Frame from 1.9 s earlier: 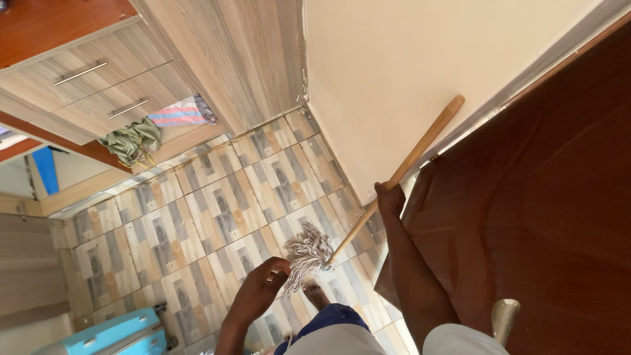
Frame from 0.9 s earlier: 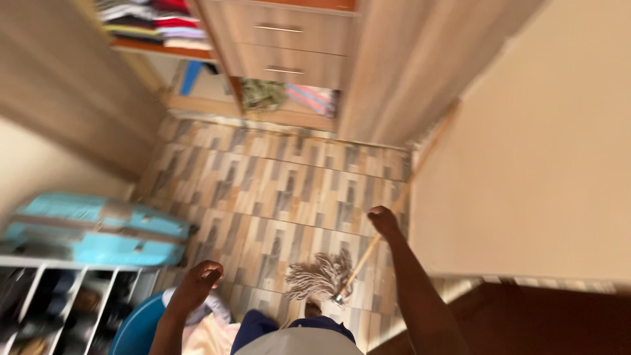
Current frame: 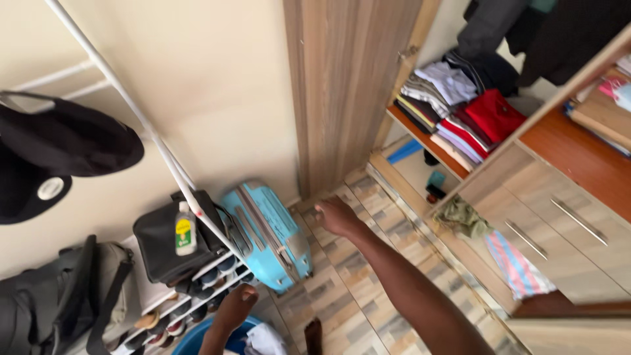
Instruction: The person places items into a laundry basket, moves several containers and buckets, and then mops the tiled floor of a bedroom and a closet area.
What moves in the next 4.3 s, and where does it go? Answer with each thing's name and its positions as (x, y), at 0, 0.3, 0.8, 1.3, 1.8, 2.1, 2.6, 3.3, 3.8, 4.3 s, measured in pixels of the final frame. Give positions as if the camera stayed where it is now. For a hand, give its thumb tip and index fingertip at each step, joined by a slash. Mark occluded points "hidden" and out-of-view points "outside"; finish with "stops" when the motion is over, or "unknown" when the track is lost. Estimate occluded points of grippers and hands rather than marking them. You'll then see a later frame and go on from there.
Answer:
light blue suitcase: (266, 235) (266, 235) (266, 235) (266, 235) (266, 235) (266, 235) (262, 237) (317, 196) (367, 174) (368, 169)
wooden wardrobe door: (345, 89) (345, 89) (352, 46) (445, 72) (465, 109) (452, 118) stops
left hand: (256, 295)/(254, 292) (261, 272)/(258, 270) (285, 262)/(285, 263) (288, 256)/(288, 256) (281, 252)/(274, 251) (268, 251)/(248, 248) (259, 234)/(243, 242) (318, 180)/(315, 182) (370, 174)/(366, 176) (372, 180)/(367, 177)
right hand: (321, 219)/(320, 211) (278, 66)/(272, 59) (288, 53)/(292, 47) (425, 89)/(428, 86) (500, 124)/(504, 118) (479, 127)/(481, 116) (477, 152)/(479, 135) (494, 165)/(496, 147) (498, 204)/(498, 184) (472, 299)/(471, 277)

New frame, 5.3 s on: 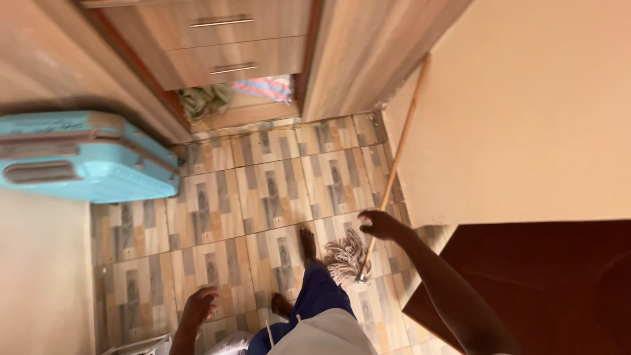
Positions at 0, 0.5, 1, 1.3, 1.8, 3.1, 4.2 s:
string mop with wooden handle: (385, 200) (385, 200) (390, 177) (389, 175) (378, 236) (211, 291) (130, 342)
left hand: (217, 288)/(221, 282) (291, 197)/(288, 183) (299, 220)/(296, 214) (293, 238)/(291, 232) (394, 211)/(373, 176) outside outside
right hand: (361, 227)/(359, 216) (403, 164)/(408, 159) (400, 120)/(410, 123) (393, 129)/(392, 133) (373, 213)/(373, 217) (196, 309)/(199, 307) outside

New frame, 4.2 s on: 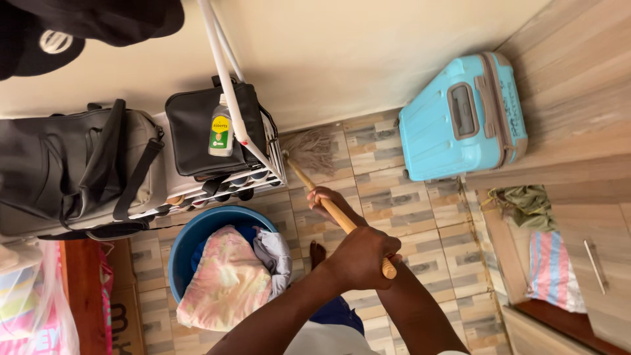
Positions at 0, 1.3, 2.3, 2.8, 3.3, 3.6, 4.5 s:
string mop with wooden handle: (323, 201) (313, 190) (305, 195) (345, 197) (297, 263) (293, 295) (412, 338)
left hand: (391, 266)/(380, 264) (372, 241)/(356, 246) (253, 221)/(258, 234) (324, 232)/(318, 238) (289, 348)/(271, 350) outside outside
right hand: (312, 205)/(317, 202) (303, 187)/(309, 190) (306, 204)/(305, 200) (336, 196)/(345, 195) (290, 246)/(300, 246) (284, 287)/(293, 283) (390, 313)/(396, 309)

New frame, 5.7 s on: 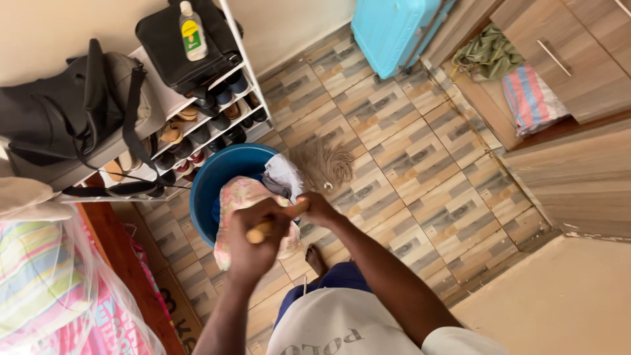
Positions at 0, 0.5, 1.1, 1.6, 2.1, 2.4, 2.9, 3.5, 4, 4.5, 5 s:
string mop with wooden handle: (301, 206) (342, 244) (358, 261) (239, 311) outside outside outside stops
round blue laundry basin: (244, 197) (244, 197) (244, 197) (244, 197) (244, 197) (244, 197) (244, 197) (244, 197) (244, 197) (245, 193) (258, 199)
pink and yellow cloth: (242, 202) (242, 202) (242, 202) (242, 202) (242, 202) (242, 202) (242, 202) (248, 211) (223, 180) (225, 204) (245, 205)
pale grey garment: (283, 177) (283, 177) (283, 177) (283, 177) (283, 177) (283, 177) (283, 177) (285, 179) (256, 176) (268, 175) (286, 182)
left hand: (287, 214)/(286, 220) (349, 237)/(343, 252) (349, 329)/(334, 339) outside outside outside (224, 334)/(223, 334) (265, 259)/(269, 266) (236, 199)/(235, 201) (209, 247)/(210, 254) (244, 257)/(236, 261)
right hand: (296, 214)/(302, 208) (344, 258)/(346, 253) (322, 288)/(323, 279) outside outside/(224, 345) (269, 321)/(269, 307) (304, 248)/(307, 239) (308, 191)/(313, 189) (268, 214)/(267, 212) (305, 191)/(311, 183) (320, 210)/(321, 209)

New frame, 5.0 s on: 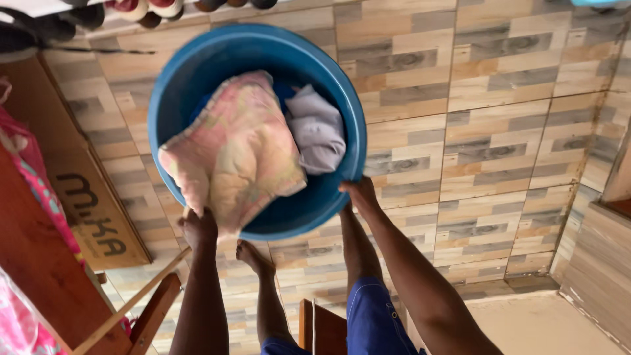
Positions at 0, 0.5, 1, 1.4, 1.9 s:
round blue laundry basin: (257, 132) (443, 94) (518, 1) outside outside
pink and yellow cloth: (235, 153) (399, 91) outside outside hidden
pale grey garment: (317, 130) (462, 144) (496, 38) (497, 3) hidden
left hand: (208, 206)/(195, 203) (355, 153)/(332, 117) (313, 234)/(291, 211) (249, 283)/(221, 278) outside
right hand: (344, 188)/(344, 185) (452, 198)/(450, 200) (483, 69)/(478, 72) (413, 95)/(408, 85) (242, 282)/(240, 269)

